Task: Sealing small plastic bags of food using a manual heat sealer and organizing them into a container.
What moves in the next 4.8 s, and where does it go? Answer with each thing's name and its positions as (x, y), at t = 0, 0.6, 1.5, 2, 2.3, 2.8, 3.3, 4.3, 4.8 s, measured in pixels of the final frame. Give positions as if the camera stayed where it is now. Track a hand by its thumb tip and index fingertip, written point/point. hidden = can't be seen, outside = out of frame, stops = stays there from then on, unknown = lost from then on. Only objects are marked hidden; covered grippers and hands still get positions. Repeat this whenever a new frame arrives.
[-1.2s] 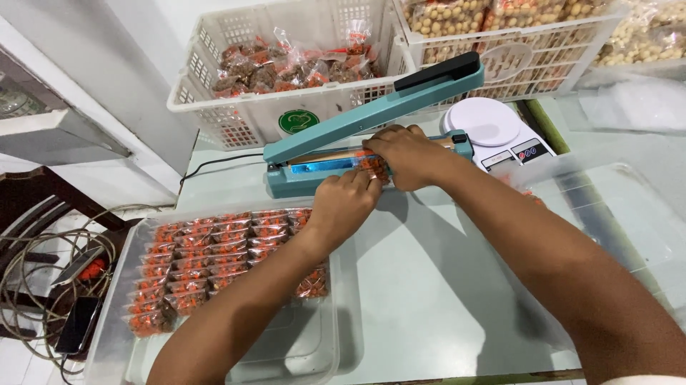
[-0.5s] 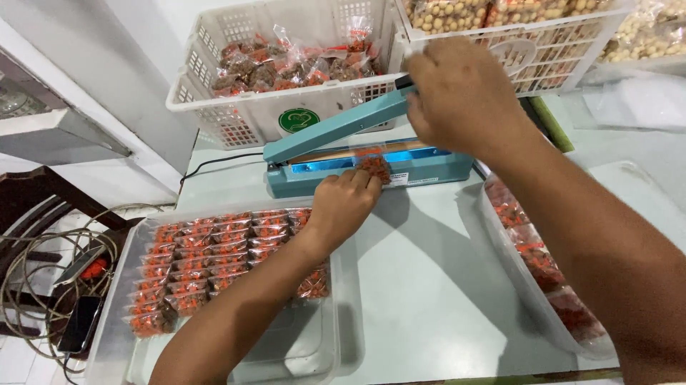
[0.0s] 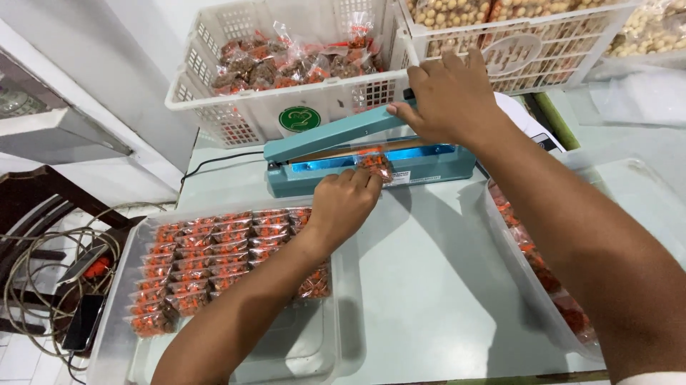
left hand: (374, 177)/(368, 183) (368, 184)/(372, 183) (368, 185)/(372, 184) (377, 171)/(356, 127) (385, 171)/(358, 131) (391, 193)/(362, 130) (350, 187)/(361, 130) (388, 188)/(363, 130) (387, 178)/(364, 131)
right hand: (389, 105)/(417, 76) (398, 122)/(415, 92) (400, 133)/(414, 89) (399, 136)/(412, 92) (397, 136)/(410, 94) (402, 141)/(414, 96) (414, 178)/(415, 102) (393, 171)/(417, 104) (392, 169)/(416, 106)

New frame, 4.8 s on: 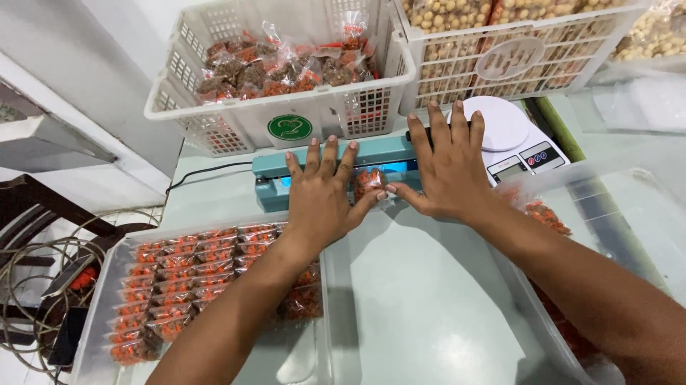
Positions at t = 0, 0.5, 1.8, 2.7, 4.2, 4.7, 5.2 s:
small clear bag of orange-brown snacks: (371, 182) (371, 182) (370, 182) (370, 179) (377, 222) (377, 218) (382, 216)
left hand: (380, 194)/(355, 144) (375, 210)/(353, 145) (361, 201)/(359, 194) (364, 199)/(364, 196) (376, 222)/(371, 219) (366, 215)/(367, 218) (372, 223)/(359, 201)
right hand: (385, 186)/(411, 118) (385, 187)/(412, 118) (384, 130)/(396, 69) (368, 173)/(369, 184) (389, 213)/(392, 209) (376, 222)/(383, 215) (384, 205)/(383, 212)

